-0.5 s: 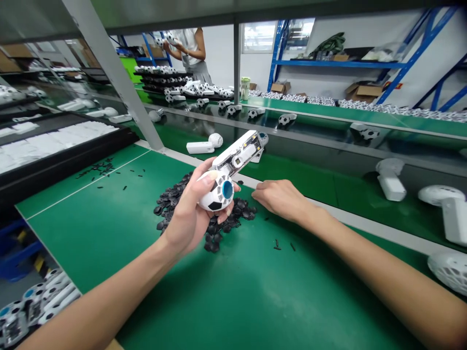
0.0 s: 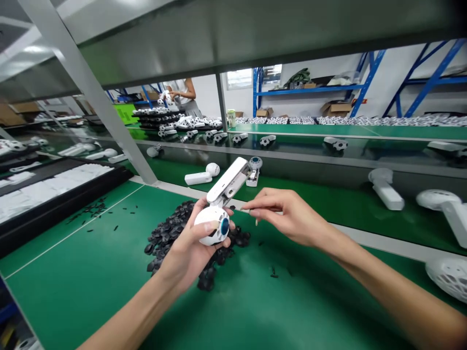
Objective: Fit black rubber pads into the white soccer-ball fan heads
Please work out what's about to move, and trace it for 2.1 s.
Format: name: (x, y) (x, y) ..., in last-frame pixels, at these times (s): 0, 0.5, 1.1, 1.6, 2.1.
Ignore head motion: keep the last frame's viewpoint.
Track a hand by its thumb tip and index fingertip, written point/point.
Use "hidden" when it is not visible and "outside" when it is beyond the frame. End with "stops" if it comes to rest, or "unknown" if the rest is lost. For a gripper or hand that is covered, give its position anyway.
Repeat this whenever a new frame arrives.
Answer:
white soccer-ball handheld fan: (221, 202) (237, 216) (243, 240) (247, 250) (233, 226)
small black rubber pad: (244, 210) (241, 245) hidden hidden hidden
left hand: (224, 224)/(218, 201) (228, 227)/(217, 225) (235, 245)/(220, 241) (235, 259)/(223, 250) (217, 223)/(217, 228)
right hand: (249, 213)/(240, 213) (234, 261)/(250, 238) (222, 273)/(225, 245) (221, 298)/(223, 259) (219, 265)/(228, 229)

